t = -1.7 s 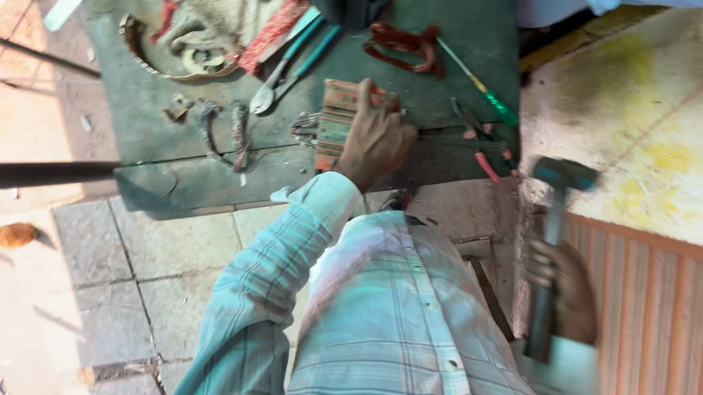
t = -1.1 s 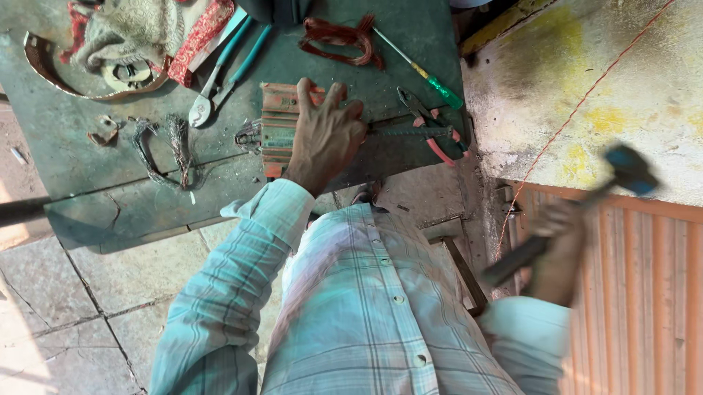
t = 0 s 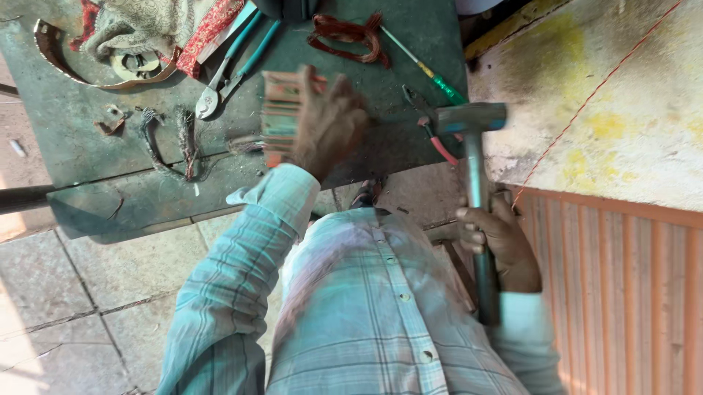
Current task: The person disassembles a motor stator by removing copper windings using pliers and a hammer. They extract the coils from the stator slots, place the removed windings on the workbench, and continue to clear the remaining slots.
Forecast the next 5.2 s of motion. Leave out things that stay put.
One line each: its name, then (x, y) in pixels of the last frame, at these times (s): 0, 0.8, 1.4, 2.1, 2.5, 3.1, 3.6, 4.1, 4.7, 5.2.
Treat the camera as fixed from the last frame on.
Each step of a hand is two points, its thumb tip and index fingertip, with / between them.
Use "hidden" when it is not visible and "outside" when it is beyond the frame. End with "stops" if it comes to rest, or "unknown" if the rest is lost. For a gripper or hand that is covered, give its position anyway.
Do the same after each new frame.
steel-handled hammer: (477, 192) (515, 211) (461, 40) (488, 41) stops
orange finned motor stator: (301, 117) (303, 117) (293, 116) (324, 113) (313, 117) (292, 119) (305, 127) (320, 116) (312, 113) (350, 92)
ribbed steel rod: (393, 123) (388, 126) (377, 118) (369, 125) (475, 135) (437, 48) (426, 83) stops
dark copper winding bundle: (244, 145) (244, 145) (244, 145) (255, 79) (254, 131) (253, 183) (319, 202) (351, 175) (375, 161) (374, 164)
left hand: (360, 116)/(353, 123) (351, 119)/(352, 127) (366, 124)/(356, 115) (327, 76)/(321, 44) (316, 76)/(302, 45) (261, 93)/(253, 90) (281, 110)/(263, 75) (321, 108)/(296, 72) (339, 98)/(327, 57) (386, 92)/(399, 40)
right hand: (467, 218)/(468, 208) (493, 216)/(500, 211) (447, 63)/(465, 28) (401, 128)/(391, 121) (522, 149)/(516, 136) (469, 84)/(473, 70) (405, 133)/(405, 121) (358, 189)/(352, 189) (395, 153)/(377, 164) (381, 179)/(371, 157)

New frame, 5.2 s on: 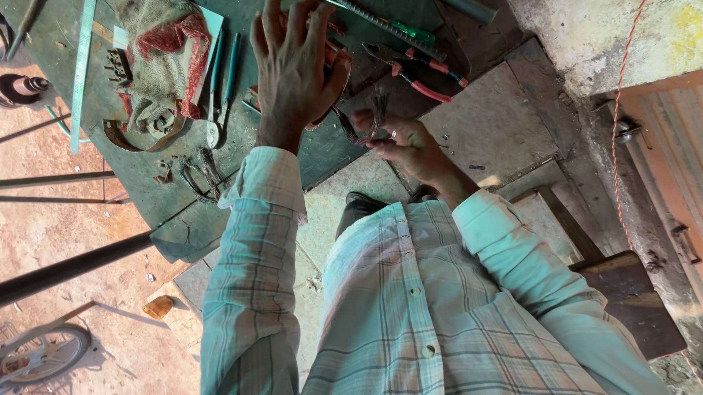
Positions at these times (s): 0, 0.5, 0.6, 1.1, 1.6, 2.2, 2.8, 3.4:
orange finned motor stator: (308, 71) (327, 56) (326, 57) (328, 46) (329, 42) (306, 77) (315, 72) (326, 68)
dark copper winding bundle: (365, 129) (368, 113) (363, 125) (363, 133) (364, 137) (358, 148) (360, 137) (351, 134)
left hand: (346, 55)/(326, 1) (356, 48)/(334, 15) (357, 47)/(334, 9) (354, 42)/(335, 8) (360, 42)/(339, 22) (310, 60)/(281, 57) (329, 77)/(300, 68) (349, 46)/(323, 29)
right hand: (376, 141)/(365, 123) (343, 83)/(339, 116) (345, 88)/(350, 117) (347, 89)/(361, 115) (350, 90)/(363, 116) (340, 105)/(356, 131) (353, 112)/(352, 127) (347, 103)/(346, 121)

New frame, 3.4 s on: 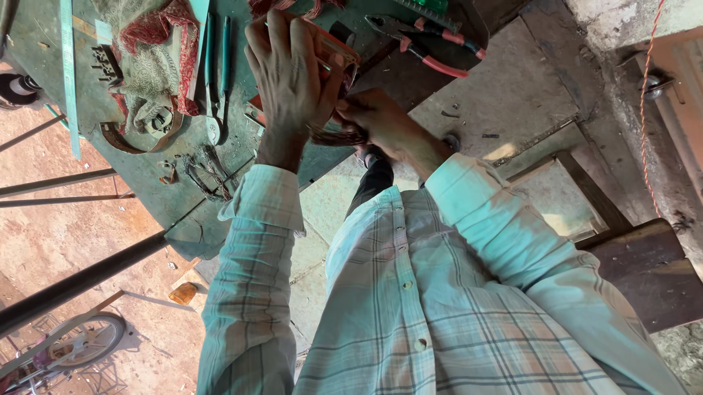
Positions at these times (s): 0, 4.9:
dark copper winding bundle: (346, 134) (353, 93)
right hand: (340, 101)/(341, 120) (342, 101)/(356, 84)

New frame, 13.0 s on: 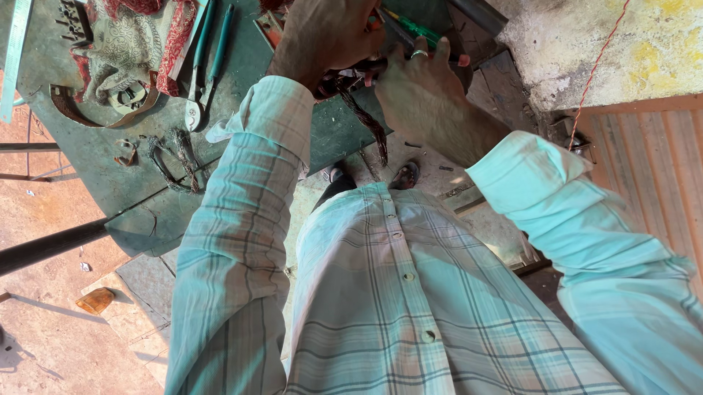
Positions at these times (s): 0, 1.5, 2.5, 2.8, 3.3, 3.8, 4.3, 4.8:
orange finned motor stator: (330, 42) (319, 49) (336, 56) (347, 65) (322, 78) (277, 123) (243, 171) (243, 171)
red and black handled pliers: (398, 68) (372, 98) (411, 77) stops
dark copper winding bundle: (369, 124) (391, 135) (368, 123) (375, 125) (490, 147) (472, 139) (292, 195) (114, 255)
left hand: (374, 26)/(368, 8) (337, 11)/outside (383, 41)/(375, 4) (395, 53)/(385, 16) (338, 66)/(335, 28) (262, 154)/(221, 124) (294, 232)/(284, 183) (152, 268)/(187, 243)
right hand: (394, 100)/(401, 81) (377, 111)/(375, 109) (365, 113)/(360, 127) (372, 115)/(368, 135) (504, 170)/(486, 182) (486, 168)/(463, 174) (309, 211)/(299, 195) (182, 281)/(180, 229)

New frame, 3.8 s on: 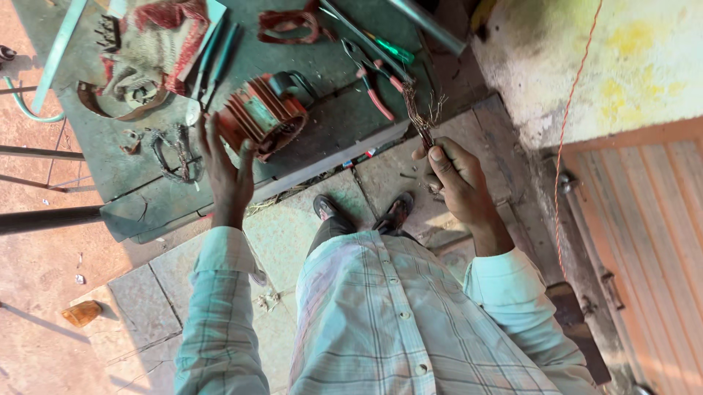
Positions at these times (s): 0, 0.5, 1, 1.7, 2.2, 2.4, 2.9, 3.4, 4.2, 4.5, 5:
orange finned motor stator: (264, 115) (223, 137) stops
dark copper winding bundle: (421, 124) (255, 142) (102, 165) (195, 88) (230, 48) (242, 50) (232, 67) (261, 102) (277, 106) (274, 104) (283, 115)
left hand: (248, 139)/(215, 112) (256, 178)/(252, 140) (132, 183)/(164, 172) (226, 126)/(260, 126) (249, 93)/(274, 110) (264, 91)/(271, 109) (255, 113)/(278, 124) (274, 134)/(288, 155) (287, 134)/(294, 150) (287, 131)/(291, 119) (293, 132)/(296, 146)
right hand: (434, 151)/(418, 160) (271, 163)/(266, 155) (152, 190)/(157, 147) (206, 73)/(221, 47) (262, 68)/(261, 66) (265, 55)/(270, 65) (260, 116)/(243, 68) (255, 116)/(259, 110) (284, 94)/(273, 107) (281, 91)/(264, 99) (289, 77)/(279, 97)

